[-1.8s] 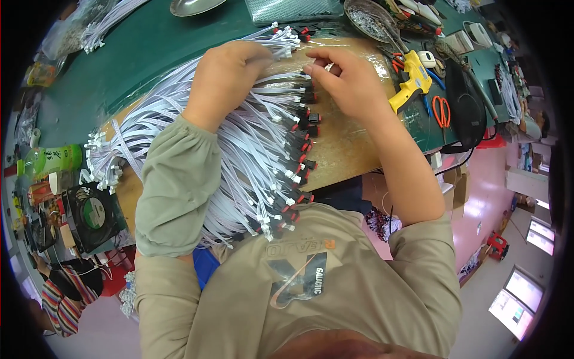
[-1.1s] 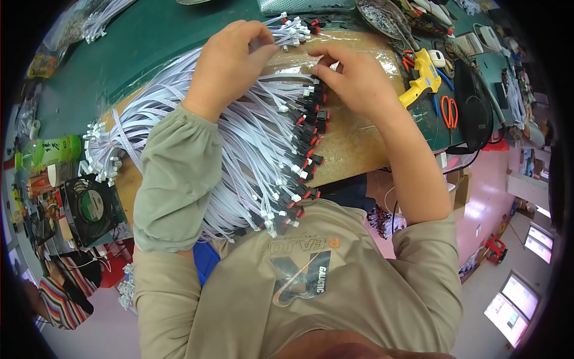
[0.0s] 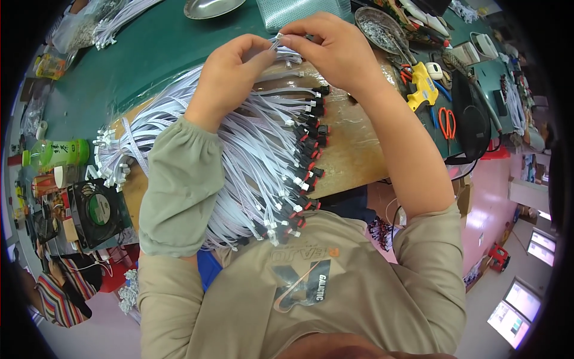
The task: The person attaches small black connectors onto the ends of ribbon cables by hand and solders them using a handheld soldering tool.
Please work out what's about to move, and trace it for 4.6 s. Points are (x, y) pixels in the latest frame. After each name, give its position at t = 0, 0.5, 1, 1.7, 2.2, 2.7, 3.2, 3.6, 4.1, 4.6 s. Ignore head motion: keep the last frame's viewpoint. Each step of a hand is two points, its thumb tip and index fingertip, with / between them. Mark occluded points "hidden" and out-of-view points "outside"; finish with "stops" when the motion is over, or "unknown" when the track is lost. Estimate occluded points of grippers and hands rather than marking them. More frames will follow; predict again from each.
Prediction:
white ribbon cable: (274, 45) (271, 46) (264, 52) (255, 52) (252, 48) (255, 47) (248, 41) (257, 40) (260, 40) (263, 40)
left hand: (273, 55)/(273, 51) (270, 57)/(270, 56) (269, 56)/(268, 57) (258, 58)/(259, 54) (258, 55)/(257, 54) (263, 57)/(261, 54) (257, 51)/(257, 49) (261, 50)/(262, 49) (263, 49)/(263, 47) (265, 46)/(267, 43)
right hand: (288, 40)/(286, 30) (283, 48)/(282, 42) (344, 23)/(343, 23) (326, 42)/(324, 40) (331, 40)/(329, 41) (352, 39)/(358, 37) (303, 48)/(303, 51) (283, 33)/(281, 35) (280, 33)/(277, 35) (292, 32)/(290, 30)

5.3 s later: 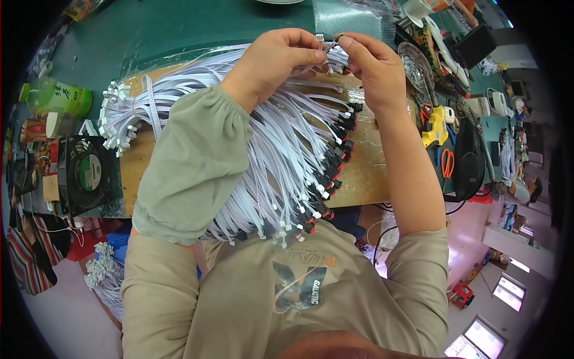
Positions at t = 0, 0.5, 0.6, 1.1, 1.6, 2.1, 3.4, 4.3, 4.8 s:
small black and red connector: (379, 121) (379, 121) (379, 121) (379, 121) (379, 121) (379, 121) (382, 121) (351, 85) (352, 71)
white ribbon cable: (321, 45) (319, 40) (317, 42) (319, 43) (322, 44) (325, 49) (329, 85) (330, 64) (331, 60)
left hand: (322, 53)/(324, 50) (322, 52)/(327, 41) (320, 52)/(323, 43) (321, 52)/(321, 50) (323, 53)/(322, 50) (326, 58)/(326, 55) (325, 96)/(323, 91) (331, 69)/(329, 70) (335, 65)/(332, 68)
right hand: (344, 42)/(339, 38) (375, 61)/(372, 49) (372, 83)/(366, 73) (355, 43)/(349, 35) (347, 44)/(339, 38) (349, 51)/(344, 50) (380, 125)/(386, 119) (355, 88)/(350, 79) (364, 72)/(353, 67)

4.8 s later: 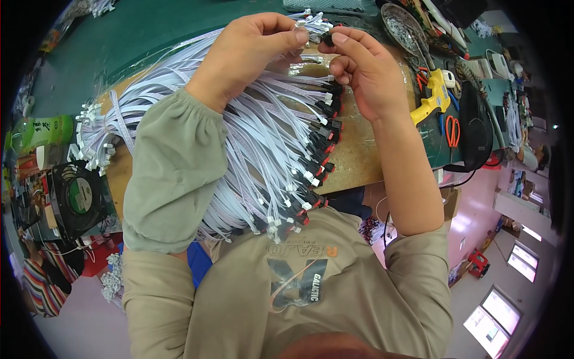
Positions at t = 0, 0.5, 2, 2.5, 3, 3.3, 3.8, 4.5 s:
yellow soldering gun: (437, 91) (437, 91) (437, 91) (437, 91) (437, 91) (437, 91) (436, 88) (476, 107)
small black and red connector: (327, 39) (326, 36) (320, 33) (319, 34) (317, 31) (308, 31) (303, 22) (309, 28)
white ribbon cable: (301, 31) (299, 26) (299, 26) (299, 26) (298, 26) (292, 26) (290, 29) (286, 30)
left hand: (306, 35)/(305, 39) (305, 30)/(304, 34) (304, 29)/(303, 32) (304, 30)/(303, 33) (301, 30)/(300, 32) (297, 32)/(294, 36) (288, 25)/(286, 33) (287, 29)/(286, 35)
right hand: (342, 38)/(331, 35) (339, 34)/(329, 32) (333, 33)/(321, 30) (330, 35)/(319, 30) (325, 31)/(316, 21) (315, 33)/(308, 21) (447, 102)/(439, 102) (449, 118)/(453, 112)

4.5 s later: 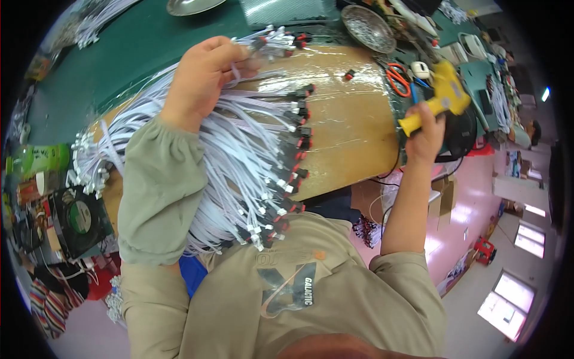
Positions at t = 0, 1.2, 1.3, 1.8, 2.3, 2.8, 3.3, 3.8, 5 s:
yellow soldering gun: (447, 88) (353, 95) (353, 94) (363, 103) (355, 95) (361, 103) (354, 101) (354, 103) (381, 102)
small black and red connector: (258, 45) (252, 43) (251, 43) (253, 38) (250, 39) (252, 35) (251, 35) (252, 35) (256, 38)
right hand: (422, 105)/(426, 98) (336, 133)/(339, 106) (336, 133)/(340, 104) (340, 138)/(343, 101) (333, 132)/(338, 106) (338, 135)/(343, 101) (332, 133)/(339, 104) (335, 133)/(339, 112) (359, 138)/(352, 97)

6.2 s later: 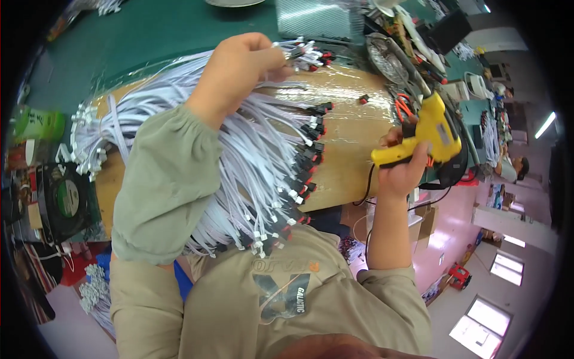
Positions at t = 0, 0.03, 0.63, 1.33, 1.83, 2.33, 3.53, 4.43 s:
yellow soldering gun: (434, 124) (435, 118) (413, 114) stops
small black and red connector: (294, 54) (291, 52) (292, 57) (301, 61) (301, 61) (306, 56) (301, 58) hidden
white ribbon cable: (281, 54) (278, 52) (277, 56) (286, 61) (288, 60) (295, 57) (289, 59) (297, 55)
left hand: (287, 56)/(277, 62) (282, 56)/(272, 63) (277, 57)/(268, 63) (286, 65)/(283, 66) (289, 63)/(287, 62) (292, 66)/(288, 69) (294, 65)/(291, 70) (295, 62)/(294, 59)
right hand: (423, 140)/(410, 117) (431, 132)/(417, 114) (409, 124)/(398, 141) (309, 69)/(307, 50) (310, 62)/(305, 55) (316, 56)/(310, 48) (309, 58)/(303, 50) unknown

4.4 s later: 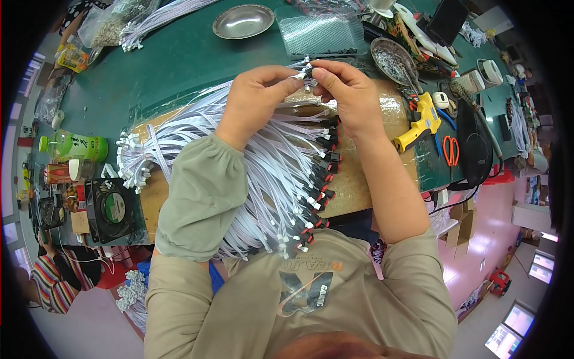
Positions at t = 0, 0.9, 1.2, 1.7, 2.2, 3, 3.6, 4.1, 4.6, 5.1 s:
small black and red connector: hidden (310, 75) (322, 122) (318, 131) hidden hidden hidden hidden hidden hidden
white ribbon cable: (300, 76) (301, 76) (307, 121) hidden hidden hidden hidden hidden hidden hidden
white ribbon cable: hidden hidden (309, 108) (309, 108) (311, 95) (301, 89) (298, 89) (286, 86) stops
left hand: (299, 83)/(299, 80) (301, 85)/(298, 77) (295, 83)/(291, 73) (302, 105)/(302, 93) (300, 99)/(301, 89) (298, 92)/(297, 91) (309, 93)/(306, 92) (308, 92)/(307, 87) stops

